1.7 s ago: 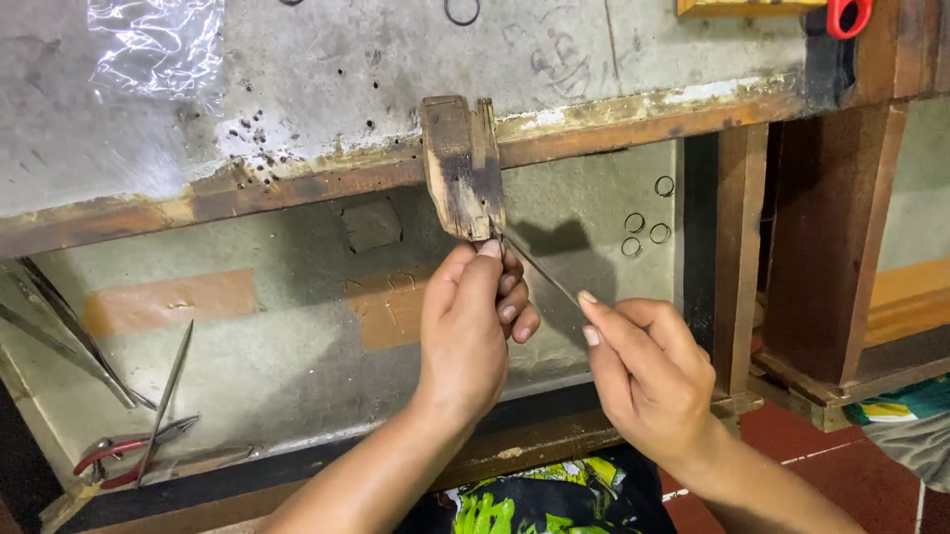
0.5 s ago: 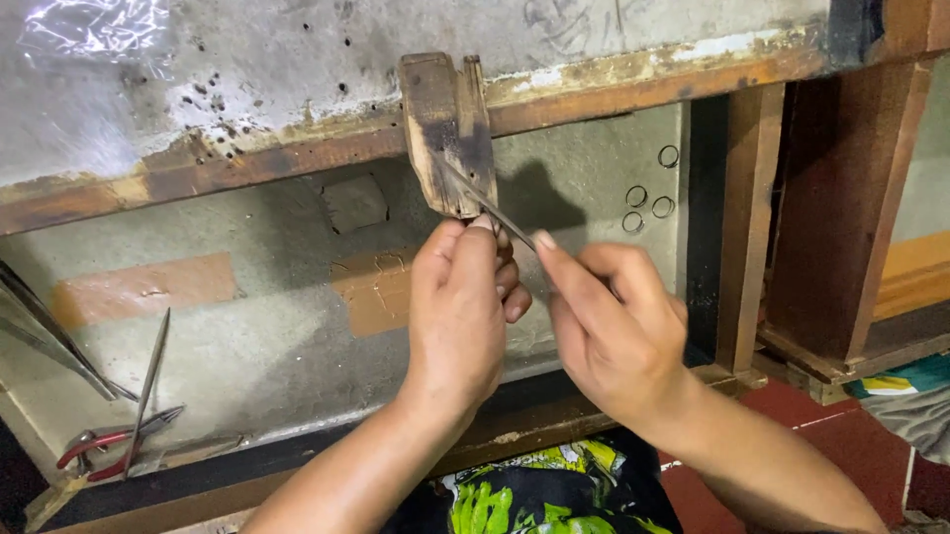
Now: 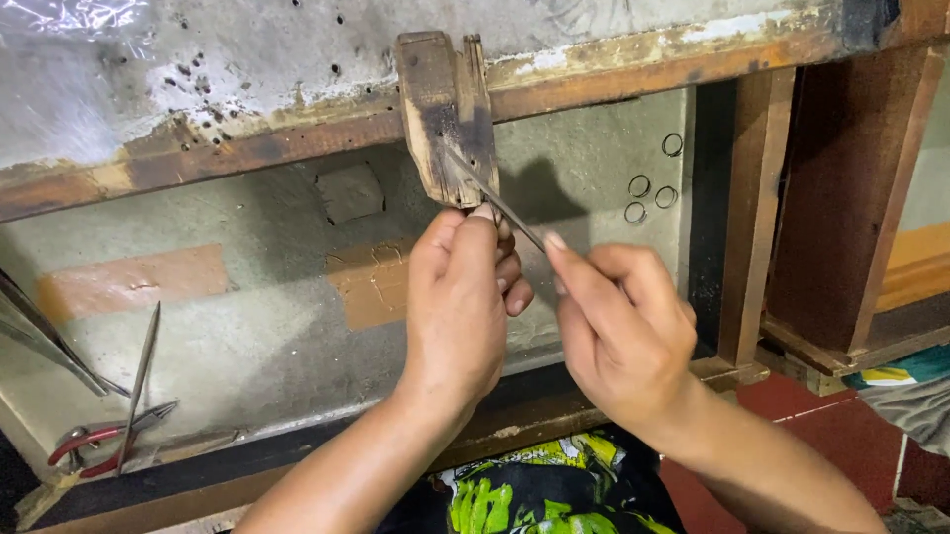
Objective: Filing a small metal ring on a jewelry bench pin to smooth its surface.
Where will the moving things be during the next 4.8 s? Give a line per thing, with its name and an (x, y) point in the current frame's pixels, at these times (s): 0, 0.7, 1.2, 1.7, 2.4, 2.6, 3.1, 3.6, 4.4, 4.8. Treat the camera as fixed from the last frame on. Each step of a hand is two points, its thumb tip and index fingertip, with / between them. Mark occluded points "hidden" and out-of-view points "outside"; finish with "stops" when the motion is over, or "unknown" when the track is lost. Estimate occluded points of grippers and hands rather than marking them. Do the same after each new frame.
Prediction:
steel hand file: (500, 203) (467, 169) (502, 199) (503, 200) (458, 157) (485, 170) (467, 157) (492, 174) (438, 138) (538, 212)
right hand: (580, 268)/(559, 245) (559, 242)/(536, 213) (587, 271)/(563, 245) (588, 269)/(567, 247) (557, 234)/(533, 203) (568, 252)/(554, 219) (555, 253)/(543, 215) (571, 253)/(562, 224) (547, 224)/(519, 191) (584, 298)/(572, 249)

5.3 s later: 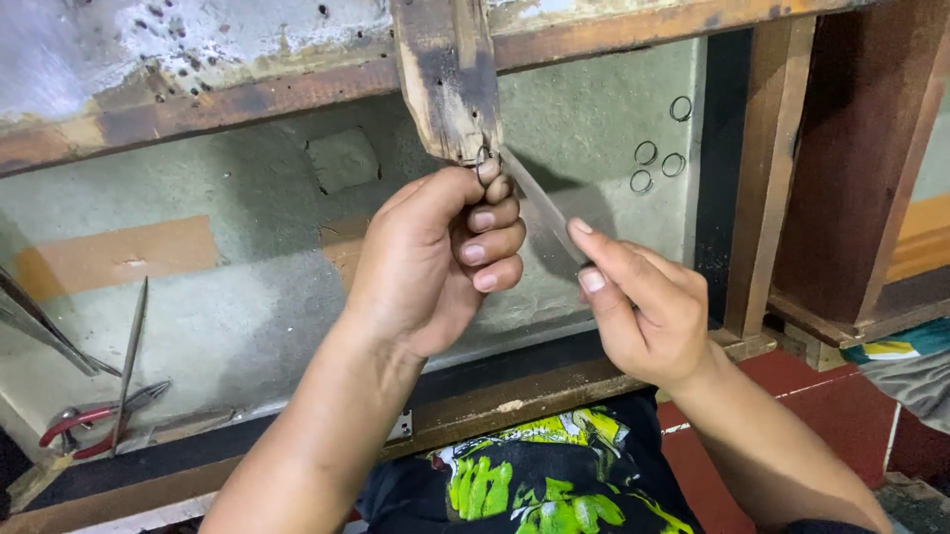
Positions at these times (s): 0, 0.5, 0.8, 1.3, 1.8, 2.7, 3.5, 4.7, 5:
steel hand file: (543, 205) (543, 180) (538, 190) (545, 202) (551, 210) (546, 212) (537, 208) (501, 135) (508, 160)
small metal ring: (484, 163) (484, 165) (484, 167) (486, 181) (485, 188) (502, 186) (499, 184) (493, 178) (497, 176)
left hand: (496, 178)/(486, 203) (487, 186)/(487, 200) (490, 186)/(490, 204) (494, 189)/(500, 205) (496, 190)/(504, 206) (494, 194)/(522, 214) (492, 185)/(517, 212) (491, 180)/(484, 217) (493, 180)/(483, 216)
right hand: (589, 273)/(583, 226) (583, 256)/(581, 210) (578, 257)/(575, 213) (589, 265)/(574, 223) (596, 263)/(579, 226) (599, 283)/(576, 247) (584, 282)/(566, 241) (554, 233)/(547, 182) (561, 239)/(549, 195)

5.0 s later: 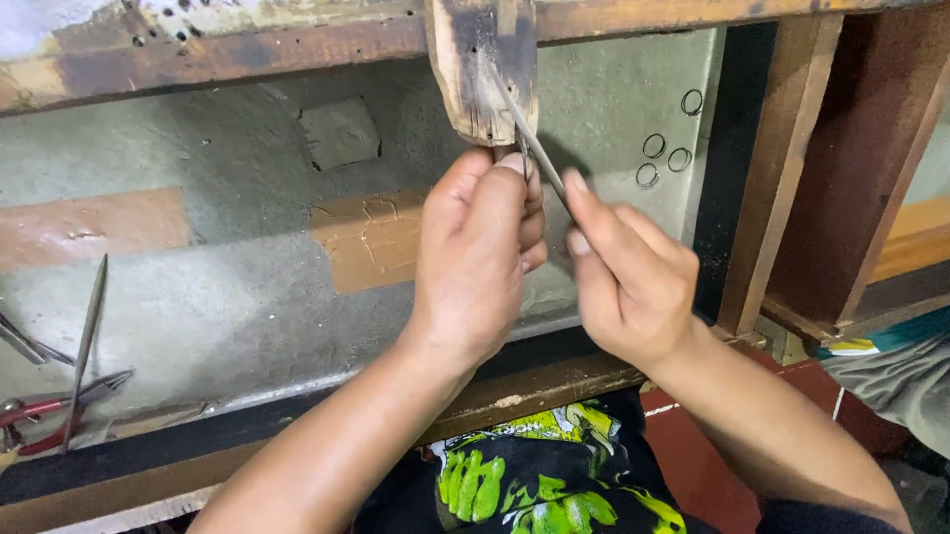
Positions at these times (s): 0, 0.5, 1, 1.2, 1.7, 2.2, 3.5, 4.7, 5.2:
steel hand file: (533, 144) (507, 92) (509, 91) (551, 175) (554, 180) (543, 160) (547, 176) (581, 156) (570, 203)
left hand: (519, 164)/(508, 203) (517, 164)/(504, 203) (517, 164)/(504, 203) (520, 167)/(522, 200) (517, 173)/(523, 204) (520, 169)/(521, 203) (518, 167)/(514, 203) (524, 188)/(517, 203) (528, 166)/(519, 197)
right hand: (582, 231)/(579, 183) (567, 207)/(566, 163) (559, 200)/(556, 148) (586, 257)/(585, 213) (588, 259)/(590, 215) (581, 242)/(581, 199) (592, 256)/(590, 215) (617, 244)/(624, 191) (613, 264)/(599, 222)

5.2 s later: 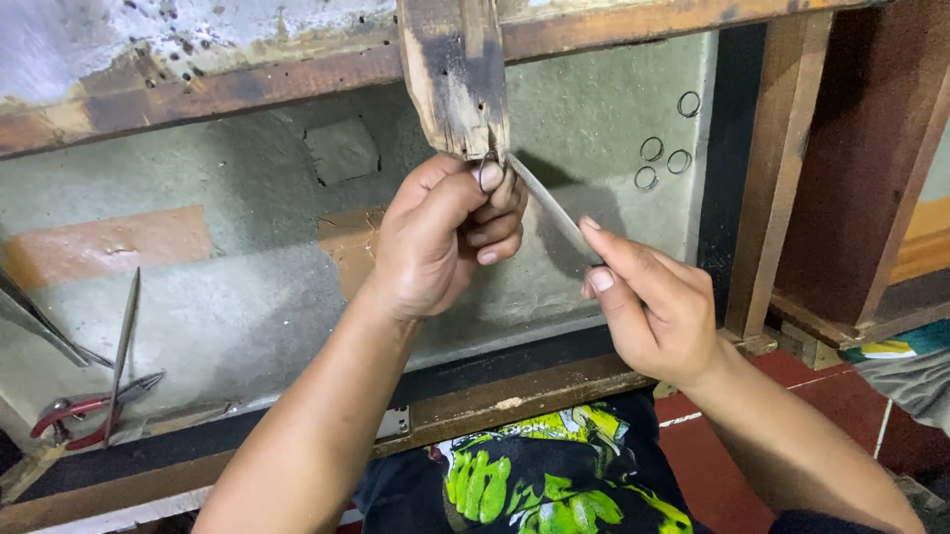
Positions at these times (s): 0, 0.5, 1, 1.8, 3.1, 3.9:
steel hand file: (554, 209) (488, 128) (481, 104) (521, 161) (517, 156) (596, 118)
small metal ring: (490, 174) (491, 174) (493, 173) (495, 173) (493, 171) (529, 239)
left hand: (503, 176)/(497, 206) (500, 175)/(498, 205) (495, 170)/(487, 213) (499, 172)/(494, 215) (497, 173)/(486, 214) (534, 258)/(515, 267)
right hand: (598, 267)/(582, 227) (557, 214)/(532, 165) (543, 207)/(536, 151) (569, 246)/(567, 208) (569, 238)/(567, 198) (580, 252)/(571, 235)

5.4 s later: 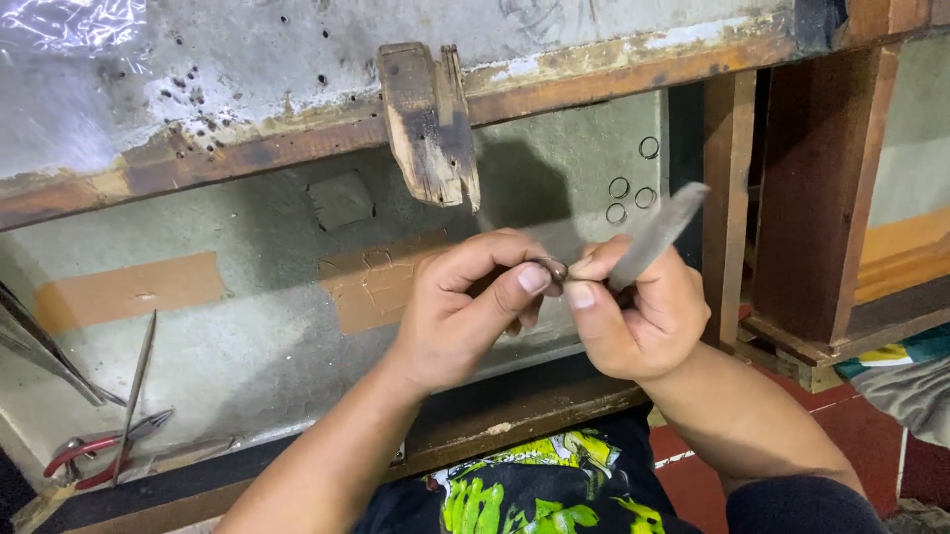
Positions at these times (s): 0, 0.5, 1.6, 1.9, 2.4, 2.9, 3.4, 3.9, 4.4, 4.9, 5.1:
steel hand file: (655, 237) (601, 232) (559, 151) (517, 157) (485, 162) (460, 147) (534, 217) (466, 170) (455, 158) (513, 181) (453, 154)
small metal ring: (551, 271) (548, 286) (525, 258) (488, 233) (487, 218) (485, 217) stops
left hand: (539, 273)/(555, 277) (536, 281)/(556, 285) (492, 258)/(510, 253) (461, 225)/(483, 236) (459, 216)/(472, 245) (463, 214)/(470, 240) (461, 214)/(467, 241) (460, 214)/(466, 241) stops
right hand: (579, 277)/(582, 261) (571, 280)/(546, 258) (557, 252)/(530, 250) (553, 247)/(519, 234) (531, 235)/(513, 219) (522, 218)/(503, 213) (572, 273)/(556, 269) (529, 226)/(513, 222) (528, 215)/(510, 211) (566, 235)/(557, 225) (522, 211)/(508, 205)

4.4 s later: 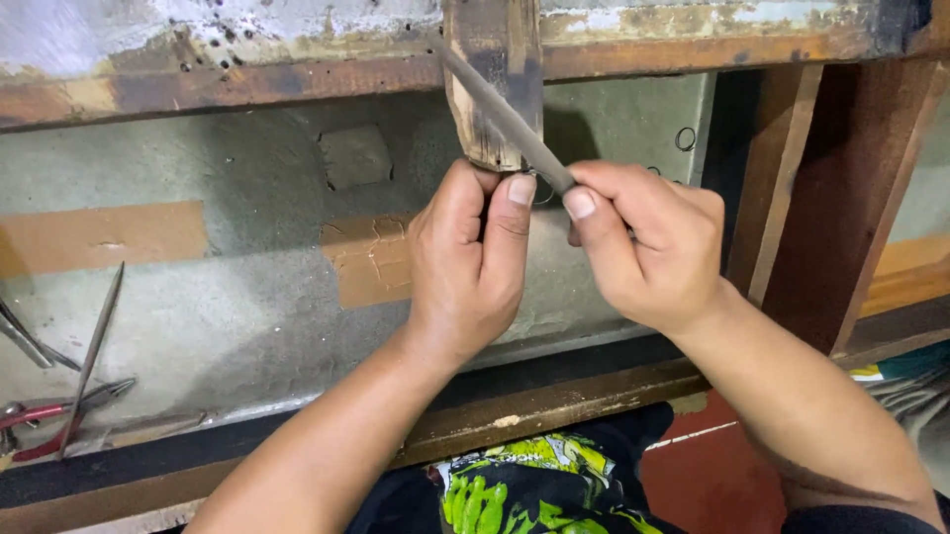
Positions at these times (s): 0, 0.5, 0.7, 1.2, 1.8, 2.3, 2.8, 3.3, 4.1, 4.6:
steel hand file: (505, 116) (558, 151) (501, 111) (526, 120) (530, 124) (564, 149) (597, 179) (599, 187) (539, 148) (549, 117)
right hand: (579, 189)/(558, 183) (611, 217)/(600, 206) (571, 185)/(556, 177) (594, 197)/(572, 187) (595, 198)/(575, 186) (624, 219)/(601, 213) (645, 240)/(626, 226) (648, 246)/(635, 231) (540, 199)/(546, 190) (543, 201)/(545, 194)

